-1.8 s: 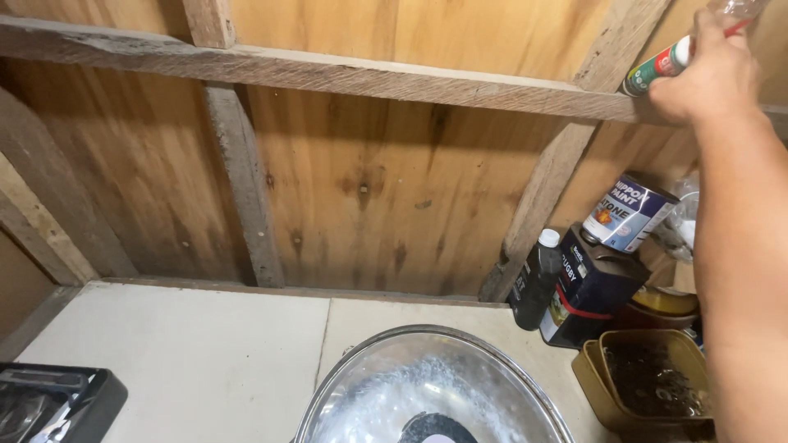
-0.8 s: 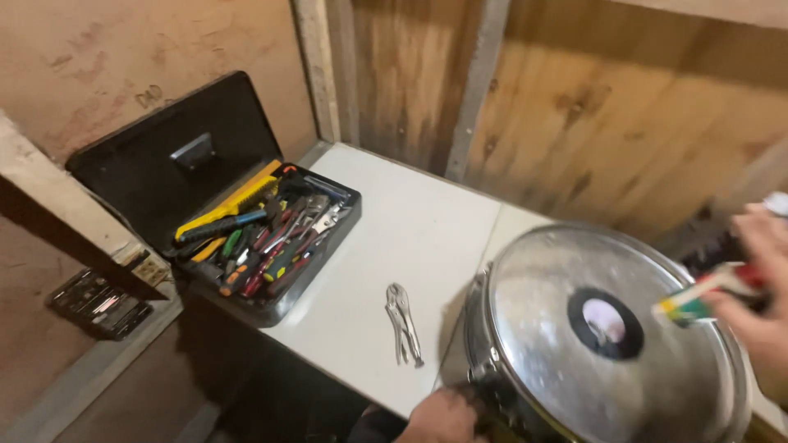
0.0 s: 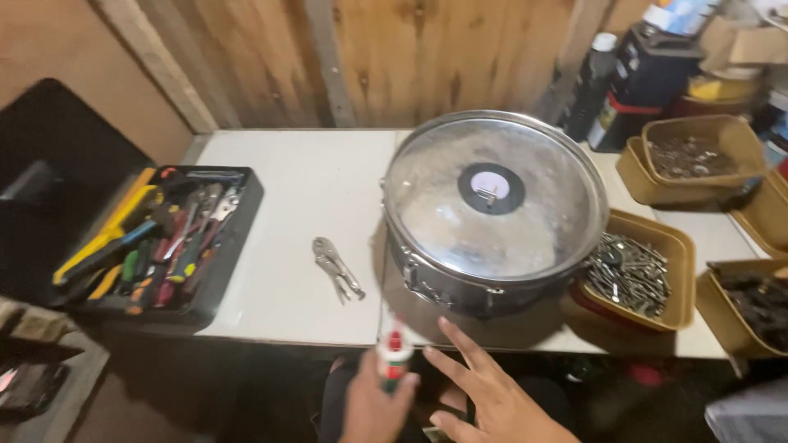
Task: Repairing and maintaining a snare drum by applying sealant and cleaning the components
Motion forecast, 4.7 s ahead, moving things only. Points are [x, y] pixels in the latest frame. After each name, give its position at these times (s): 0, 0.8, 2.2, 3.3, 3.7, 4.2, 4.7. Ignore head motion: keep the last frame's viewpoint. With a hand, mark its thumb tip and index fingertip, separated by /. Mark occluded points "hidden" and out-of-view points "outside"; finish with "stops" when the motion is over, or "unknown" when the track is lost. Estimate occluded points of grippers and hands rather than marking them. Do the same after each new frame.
small sealant bottle with red nozzle: [394, 359] [378, 332] [380, 298] [381, 271] [379, 270] [358, 283] [370, 257]
chrome snare drum: [492, 212] [493, 210] [472, 206] [474, 207] [474, 206] [471, 207] [483, 206]
left hand: [413, 377]/[394, 352] [394, 349]/[382, 319] [383, 319]/[379, 285] [370, 286]/[387, 259] [370, 284]/[386, 258] [368, 303]/[360, 269] [382, 265]/[374, 240]
right hand: [436, 418]/[427, 349] [473, 327]/[494, 319] [497, 306]/[508, 306] [491, 304]/[502, 309] [497, 309]/[508, 315] [495, 310]/[498, 296] [509, 304]/[531, 299]

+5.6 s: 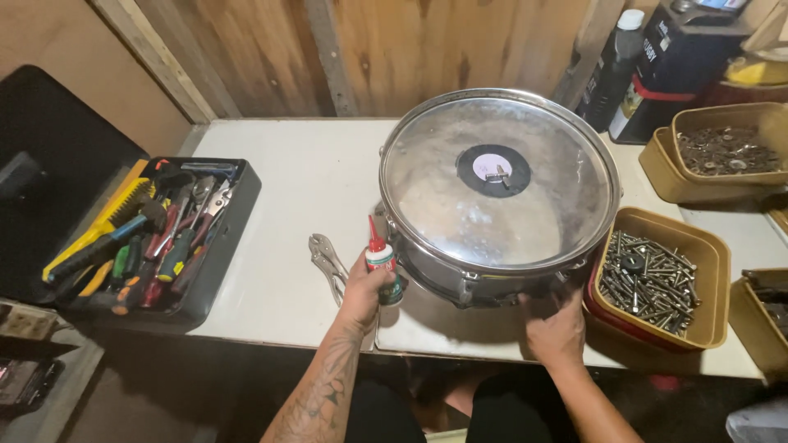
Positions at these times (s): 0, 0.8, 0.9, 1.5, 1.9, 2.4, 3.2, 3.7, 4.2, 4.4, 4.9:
small sealant bottle with red nozzle: [383, 268] [377, 276] [361, 265] [359, 248] [362, 243] [361, 244] [392, 291] [416, 286] [418, 317] [383, 323] [410, 335]
left hand: [392, 278]/[393, 254] [388, 294]/[376, 259] [359, 279]/[361, 248] [335, 267]/[357, 236] [335, 260]/[362, 230] [335, 262]/[358, 230] [406, 302]/[404, 280] [429, 299]/[425, 269] [431, 338]/[429, 305] [396, 334]/[392, 315] [425, 321]/[415, 327]
right hand: [521, 294]/[564, 285] [550, 288]/[574, 285] [559, 320]/[567, 309] [554, 320]/[563, 310] [554, 319]/[561, 311] [554, 320]/[562, 311] [516, 324]/[555, 313] [525, 292]/[549, 273] [545, 297]/[571, 268] [541, 301]/[566, 270] [535, 303]/[571, 278]

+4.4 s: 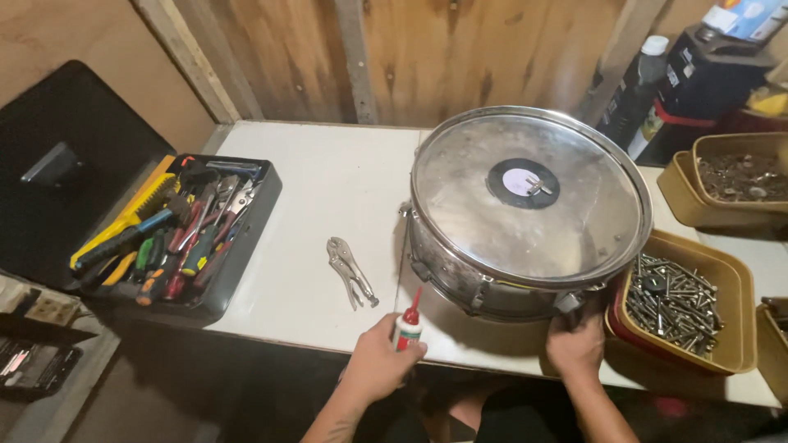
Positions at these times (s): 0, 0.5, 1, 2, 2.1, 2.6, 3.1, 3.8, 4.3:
small sealant bottle with red nozzle: [408, 332] [432, 346] [437, 343] [439, 341] [437, 343] [407, 340] [387, 354] [358, 363] [401, 351]
chrome snare drum: [526, 213] [526, 211] [528, 211] [529, 211] [530, 212] [529, 213] [526, 203] [536, 191] [526, 218]
left hand: [421, 344]/[416, 325] [448, 332]/[436, 337] [452, 328]/[441, 336] [451, 323]/[442, 332] [450, 324]/[441, 333] [419, 326]/[412, 327] [400, 340]/[395, 338] [372, 351]/[372, 346] [413, 350]/[407, 342]
right hand: [561, 319]/[587, 289] [554, 320]/[591, 298] [558, 321]/[591, 294] [558, 319]/[590, 296] [558, 320]/[590, 297] [511, 354]/[527, 340] [469, 291]/[508, 300] [515, 281]/[533, 282] [547, 317]/[562, 325]

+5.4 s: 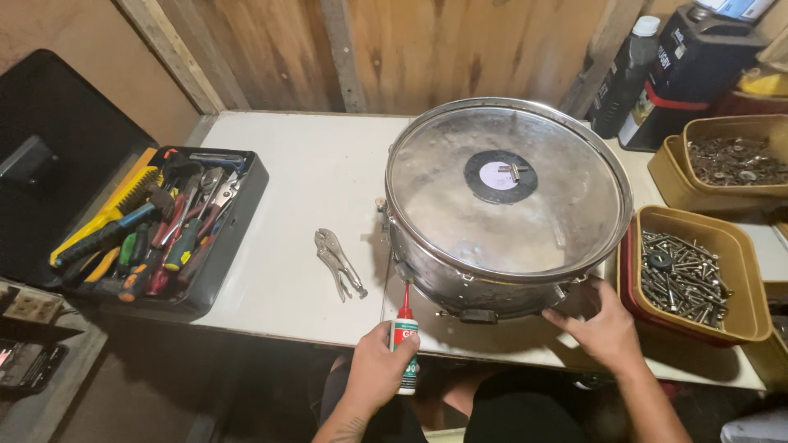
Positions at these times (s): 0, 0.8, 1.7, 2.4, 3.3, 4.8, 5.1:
small sealant bottle with red nozzle: [405, 348] [409, 348] [395, 350] [374, 281] [396, 318] [396, 379] [392, 387]
chrome snare drum: [505, 208] [505, 208] [505, 208] [518, 219] [517, 220] [510, 202] [509, 202]
left hand: [415, 335]/[412, 337] [418, 326]/[416, 336] [403, 329]/[404, 335] [377, 273]/[375, 255] [403, 315]/[405, 291] [407, 370]/[395, 346] [404, 378]/[394, 354]
right hand: [546, 313]/[584, 280] [547, 312]/[582, 280] [542, 313]/[584, 281] [576, 302]/[599, 282] [600, 283]/[602, 271] [460, 314]/[489, 305] [466, 314]/[489, 303]

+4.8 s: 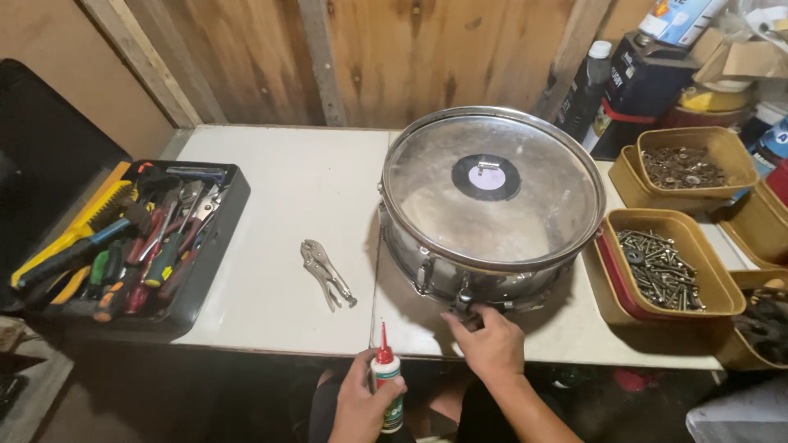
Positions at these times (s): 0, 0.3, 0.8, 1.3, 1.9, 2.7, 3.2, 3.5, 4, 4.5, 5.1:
small sealant bottle with red nozzle: [388, 386] [384, 394] [380, 397] [360, 375] [344, 307] [371, 331] [364, 339] [360, 344] [340, 346] [321, 342] [340, 252]
left hand: [399, 376]/[385, 353] [396, 384]/[384, 362] [393, 389]/[381, 365] [373, 369]/[358, 348] [352, 301]/[332, 286] [388, 337]/[373, 312] [381, 345]/[364, 319] [376, 349]/[361, 323] [356, 350]/[342, 326] [338, 355]/[329, 329] [350, 260]/[352, 228]
right hand: [447, 318]/[473, 308] [452, 319]/[473, 306] [450, 295]/[474, 296] [461, 301]/[478, 308] [472, 373]/[483, 364] [463, 339]/[469, 316] [466, 336]/[473, 313] [474, 336]/[473, 306] [488, 348]/[489, 323] [466, 324]/[492, 317] [474, 332]/[498, 325]

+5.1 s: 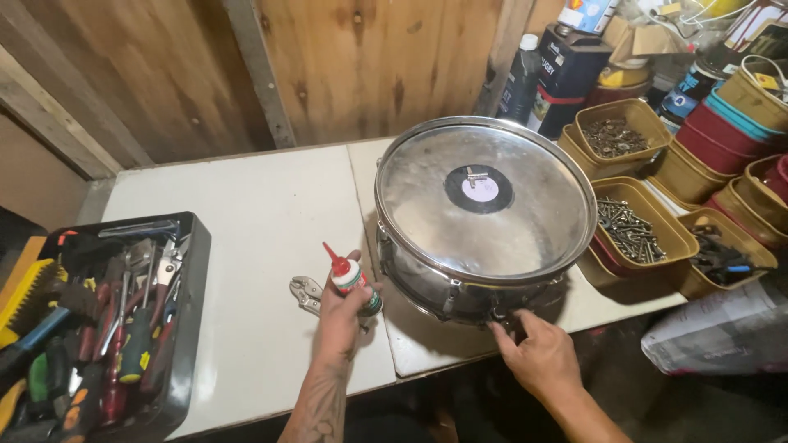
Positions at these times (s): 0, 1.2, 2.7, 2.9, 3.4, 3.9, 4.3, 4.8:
small sealant bottle with red nozzle: [353, 284] [415, 359] [437, 319] [438, 318] [447, 310] [441, 311] [385, 309] [397, 299]
chrome snare drum: [483, 219] [494, 216] [507, 217] stops
left hand: [370, 291]/[357, 255] [427, 363]/[404, 339] [432, 341]/[443, 300] [428, 344]/[446, 299] [422, 348]/[457, 295] [418, 349]/[451, 296] [406, 317]/[379, 303] [405, 297]/[396, 277]
right hand: [495, 328]/[514, 315] [527, 328]/[532, 308] [539, 342]/[538, 328] [529, 346]/[537, 350] [529, 348]/[524, 337] [532, 348]/[528, 341] [527, 343]/[530, 325] [534, 321]/[542, 311]

